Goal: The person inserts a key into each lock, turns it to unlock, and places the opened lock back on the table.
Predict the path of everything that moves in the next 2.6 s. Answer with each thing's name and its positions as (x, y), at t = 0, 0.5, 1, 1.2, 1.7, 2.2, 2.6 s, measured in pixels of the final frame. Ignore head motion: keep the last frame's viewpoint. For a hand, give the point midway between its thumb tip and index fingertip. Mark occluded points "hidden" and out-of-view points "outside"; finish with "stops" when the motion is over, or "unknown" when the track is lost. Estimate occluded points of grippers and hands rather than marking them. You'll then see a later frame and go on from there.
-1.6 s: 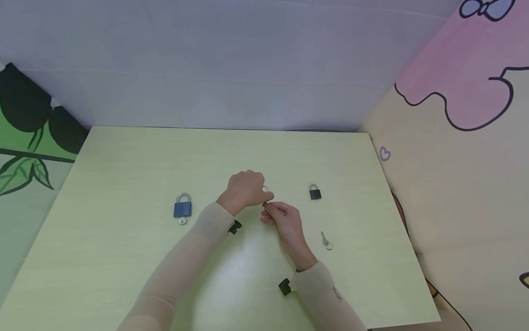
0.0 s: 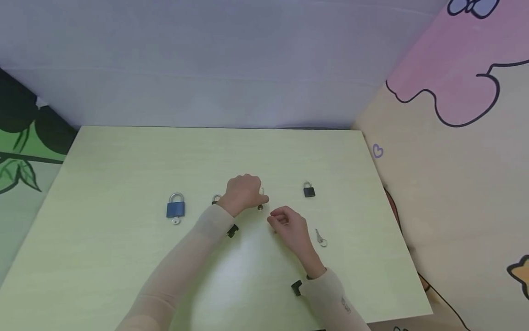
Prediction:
left hand: (252, 199) (254, 202) (254, 205) (255, 205) (256, 203) (266, 199) (277, 195)
right hand: (262, 216) (267, 221) (270, 223) (270, 223) (276, 223) (290, 224) (304, 230)

